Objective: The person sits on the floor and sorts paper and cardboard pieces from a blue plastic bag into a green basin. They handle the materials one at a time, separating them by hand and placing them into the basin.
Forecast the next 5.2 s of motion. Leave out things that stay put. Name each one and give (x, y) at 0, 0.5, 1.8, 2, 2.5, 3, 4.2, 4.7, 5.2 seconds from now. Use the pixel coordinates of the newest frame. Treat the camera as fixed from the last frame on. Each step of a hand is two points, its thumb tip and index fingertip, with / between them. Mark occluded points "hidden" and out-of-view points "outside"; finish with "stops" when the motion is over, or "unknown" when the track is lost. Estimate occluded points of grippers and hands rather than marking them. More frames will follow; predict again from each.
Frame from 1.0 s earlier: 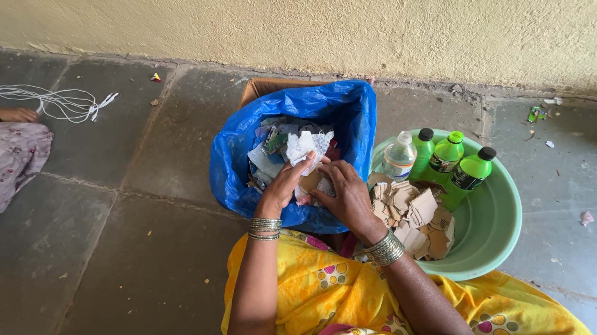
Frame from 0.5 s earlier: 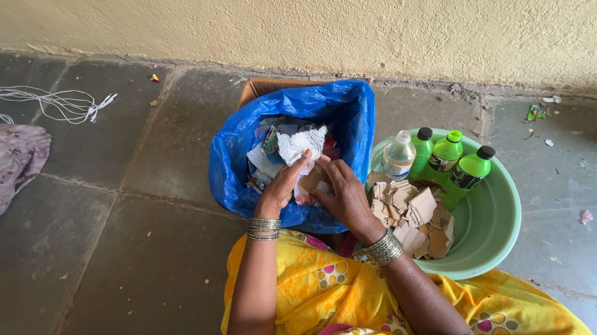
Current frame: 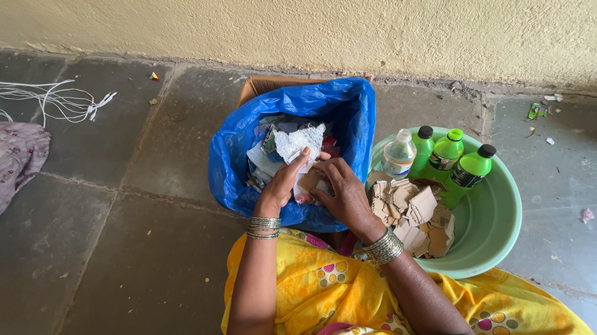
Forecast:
bunch of crumpled white paper and scraps: (300, 152) (303, 154) (307, 157) (308, 159) (309, 162) (303, 157) (285, 149) stops
small brown cardboard piece: (311, 180) (310, 182) (326, 172) (340, 159) (362, 155) hidden hidden hidden hidden
torn card piece with white back: hidden hidden (317, 190) (323, 188) (325, 185) (322, 181) (326, 186) (336, 153) (362, 176)
left hand: (304, 150)/(327, 156) (307, 152)/(328, 156) (312, 164)/(324, 164) (315, 169)/(324, 162) (324, 177)/(326, 155) (316, 169)/(318, 154) (299, 150)/(307, 147) stops
right hand: (314, 194)/(315, 166) (316, 195)/(316, 174) (329, 179)/(338, 167) (339, 167)/(348, 153) (373, 153)/(372, 147) (343, 171)/(345, 155) (328, 178)/(325, 167) (356, 161)/(351, 150) (401, 154)/(391, 150)

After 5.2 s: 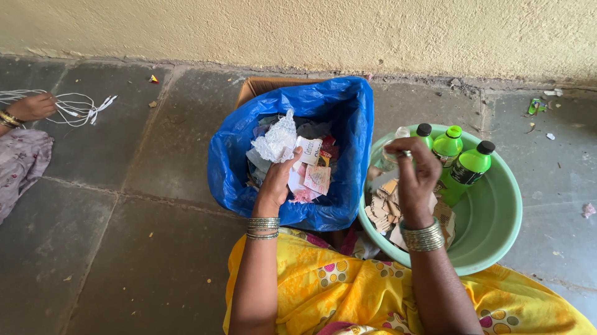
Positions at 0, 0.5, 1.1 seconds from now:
torn card piece with white back: (360, 174) (390, 199) (390, 199)
left hand: (298, 152)/(301, 147) (304, 161)/(312, 152) (301, 151)/(316, 158)
right hand: (398, 151)/(388, 148) (331, 172)/(325, 154) (406, 140)/(414, 150)

